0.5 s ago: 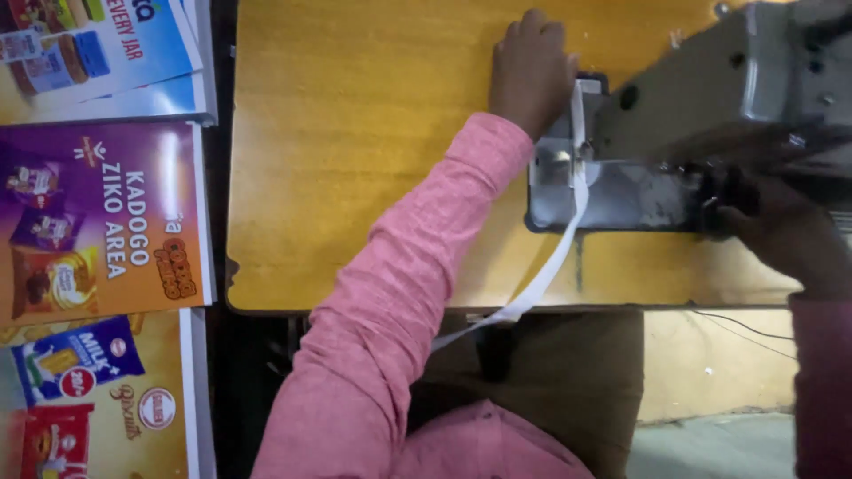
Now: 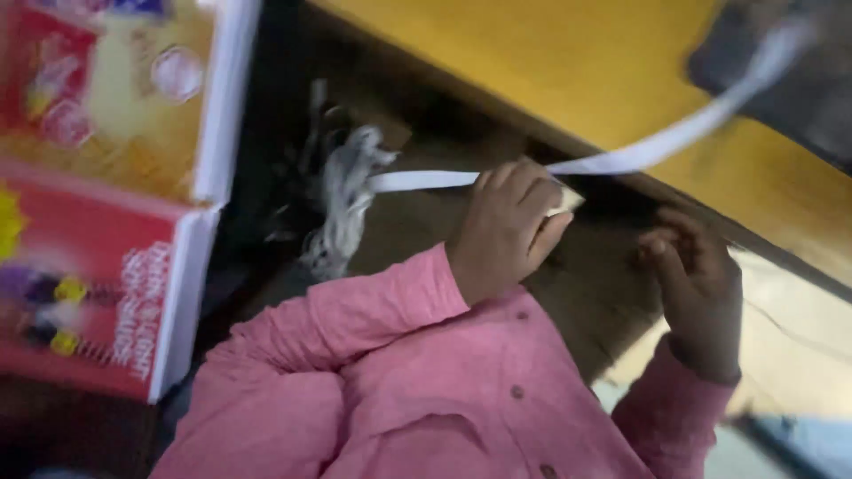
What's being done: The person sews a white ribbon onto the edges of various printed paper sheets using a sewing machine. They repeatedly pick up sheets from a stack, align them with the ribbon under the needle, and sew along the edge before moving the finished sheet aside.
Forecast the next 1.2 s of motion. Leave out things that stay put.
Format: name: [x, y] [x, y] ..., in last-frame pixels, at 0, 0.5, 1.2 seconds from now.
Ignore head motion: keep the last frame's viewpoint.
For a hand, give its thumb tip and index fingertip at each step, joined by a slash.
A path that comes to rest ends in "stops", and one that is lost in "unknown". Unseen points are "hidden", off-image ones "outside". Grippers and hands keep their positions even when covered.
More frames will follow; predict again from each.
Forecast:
white ribbon: [546, 170] [593, 264] [590, 292]
left hand: [574, 213]/[559, 205] [532, 270]/[542, 262] [574, 326]/[567, 326]
right hand: [663, 242]/[670, 214] [605, 233]/[596, 215] [656, 249]/[653, 228]

